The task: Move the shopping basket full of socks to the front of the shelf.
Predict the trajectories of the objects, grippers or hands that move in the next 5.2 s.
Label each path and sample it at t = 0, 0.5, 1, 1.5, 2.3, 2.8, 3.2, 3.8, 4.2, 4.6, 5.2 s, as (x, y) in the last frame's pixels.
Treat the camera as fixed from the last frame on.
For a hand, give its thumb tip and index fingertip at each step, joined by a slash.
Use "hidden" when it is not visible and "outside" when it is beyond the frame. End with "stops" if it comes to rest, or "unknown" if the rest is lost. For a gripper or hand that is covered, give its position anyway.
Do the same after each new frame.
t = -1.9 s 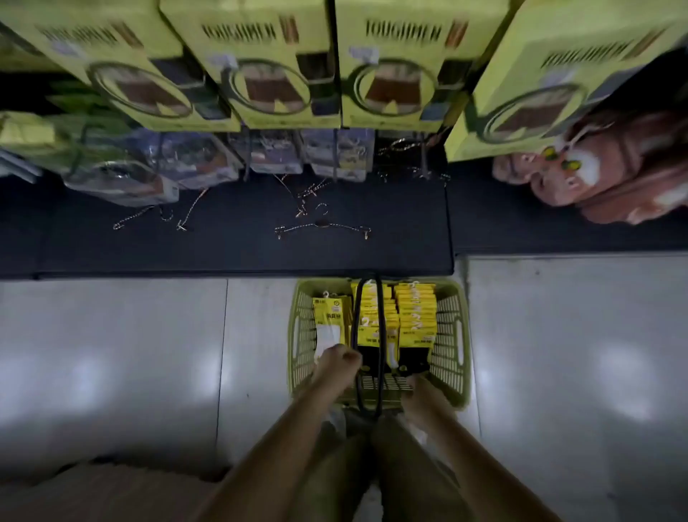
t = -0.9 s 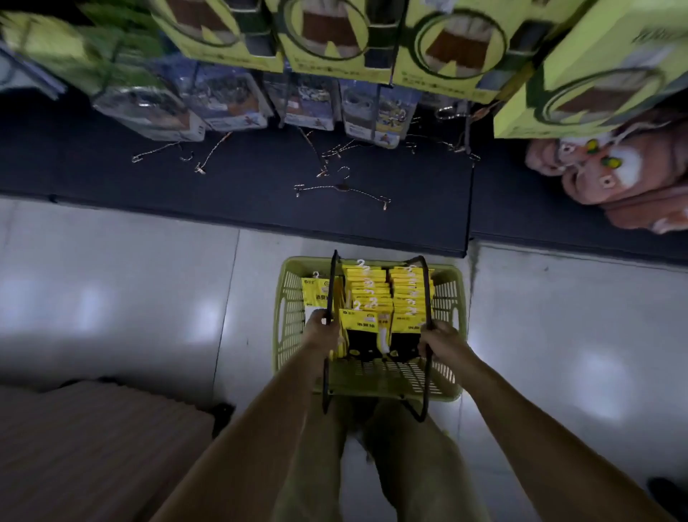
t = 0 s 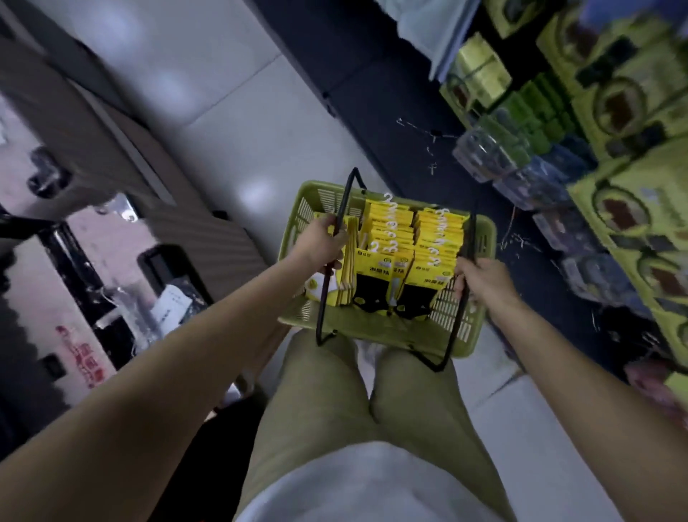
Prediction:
green shopping basket: (385, 271) (255, 58) outside outside outside outside outside outside outside outside outside
left hand: (341, 225)/(340, 224) (185, 28)/(185, 30) outside outside outside outside outside outside outside outside outside
right hand: (455, 254)/(453, 268) (311, 17)/(317, 24) outside outside outside outside outside outside outside outside outside

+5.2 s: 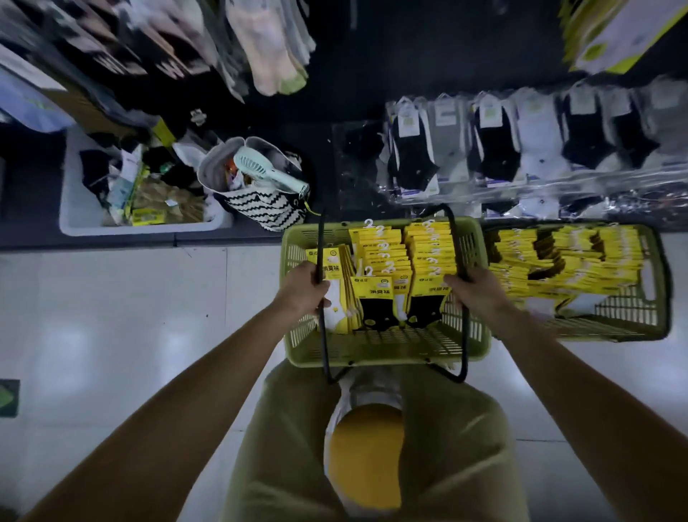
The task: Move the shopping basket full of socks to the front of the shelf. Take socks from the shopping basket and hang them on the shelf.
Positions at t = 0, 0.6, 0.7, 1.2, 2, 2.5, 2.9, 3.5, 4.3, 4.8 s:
green shopping basket: (385, 293) (365, 297) (364, 299) (369, 302) (362, 292) stops
white butterfly sock pack: (331, 291) (331, 291) (331, 291) (331, 291) (331, 291) (328, 291) (324, 287) (322, 290) (316, 262) (325, 233)
left hand: (326, 281)/(321, 279) (316, 280)/(317, 283) (312, 277)/(315, 281) (293, 292)/(281, 274) (322, 307)/(314, 294) (306, 280)/(303, 272) (300, 274)/(292, 263) (307, 264)/(302, 263) (319, 242)/(317, 233) (309, 195)/(313, 191)
right hand: (443, 277)/(450, 293) (404, 278)/(410, 290) (406, 274)/(412, 287) (438, 294)/(447, 286) (364, 310)/(367, 297) (326, 278)/(336, 266) (325, 263)/(344, 251) (323, 273)/(328, 264) (322, 237)/(336, 225) (332, 190)/(336, 189)

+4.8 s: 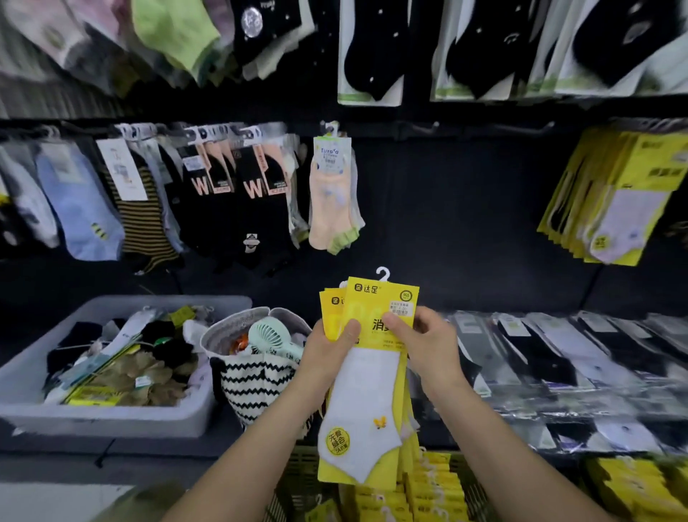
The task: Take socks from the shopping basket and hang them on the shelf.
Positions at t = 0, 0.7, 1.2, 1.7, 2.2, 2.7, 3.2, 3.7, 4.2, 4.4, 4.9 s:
white butterfly sock pack: (368, 382) (423, 259) (432, 235) (428, 233) (456, 158) (456, 158) hidden hidden hidden hidden hidden
pale pink sock pack: (331, 307) (383, 239) (378, 242) (382, 220) (454, 225) (466, 221) (452, 212) (444, 199) (464, 114) stops
beige sock pack with green motif: hidden hidden hidden hidden hidden hidden (375, 254) (341, 268) (383, 260) (398, 265) (421, 261)
left hand: (356, 315)/(360, 314) (365, 208)/(372, 206) (340, 196)/(341, 195) (338, 168)/(338, 166) (397, 175)/(420, 163) (418, 202)/(413, 187) (356, 199)/(367, 195) (309, 210)/(317, 214) (359, 198)/(368, 197) (365, 196)/(377, 198) (390, 193)/(408, 189)
right hand: (384, 314)/(389, 313) (441, 201)/(436, 197) (446, 168)/(442, 170) (440, 168)/(436, 179) (419, 173)/(436, 181) (439, 150)/(439, 150) (439, 130)/(437, 130) (431, 123)/(430, 129) (383, 184)/(404, 187) (408, 184)/(419, 186) (428, 183)/(446, 189)

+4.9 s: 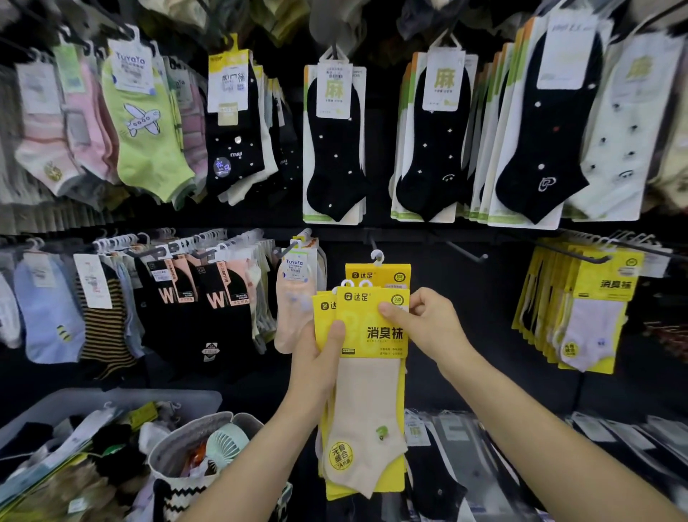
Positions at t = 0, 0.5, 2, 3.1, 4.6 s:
beige sock pack with green motif: (369, 390) (370, 382) (371, 272) hidden hidden
cream sock pack with green motif: (324, 310) (337, 304) (365, 386) (371, 335) hidden
grey sock pack: hidden hidden (323, 300) (300, 368) (368, 348)
left hand: (340, 316)/(356, 312) (346, 315)/(355, 314) (335, 311)/(336, 309) (273, 308)/(284, 312) (287, 310)/(293, 314)
right hand: (379, 304)/(398, 309) (389, 273)/(388, 282) (377, 289)/(391, 284) (385, 239)/(384, 245) (383, 244)/(382, 254)

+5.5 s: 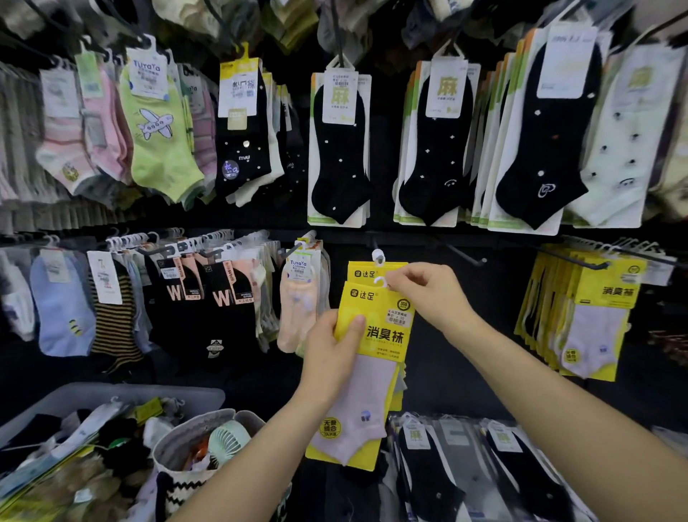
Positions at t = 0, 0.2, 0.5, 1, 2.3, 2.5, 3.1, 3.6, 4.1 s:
lavender sock pack: (361, 377) (376, 374) (367, 344) (378, 333) (363, 406) stops
left hand: (361, 313)/(363, 322) (368, 309)/(370, 322) (344, 301)/(349, 311) (364, 283)/(362, 270) outside outside outside outside outside
right hand: (383, 276)/(385, 288) (394, 269)/(395, 278) (382, 251)/(382, 260) (389, 283)/(391, 275) outside outside outside outside outside

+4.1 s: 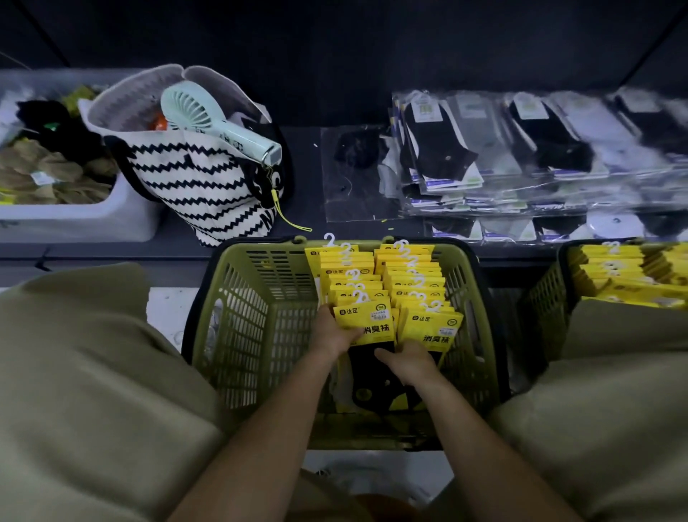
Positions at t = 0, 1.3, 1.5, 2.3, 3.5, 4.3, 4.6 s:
black sock pack: (371, 357) (345, 368) (342, 380) (347, 312) hidden hidden hidden
plain white sock pack: hidden hidden hidden (313, 351) outside outside outside
bunch of yellow-carded sock packs: hidden (350, 309) (346, 325) (348, 214) hidden outside outside
left hand: (362, 332)/(341, 308) (338, 355)/(332, 315) (341, 372)/(327, 323) (346, 284)/(324, 249) outside outside outside
right hand: (374, 348)/(383, 356) (343, 360)/(366, 308) (342, 379)/(360, 322) (354, 264)/(380, 251) outside outside outside

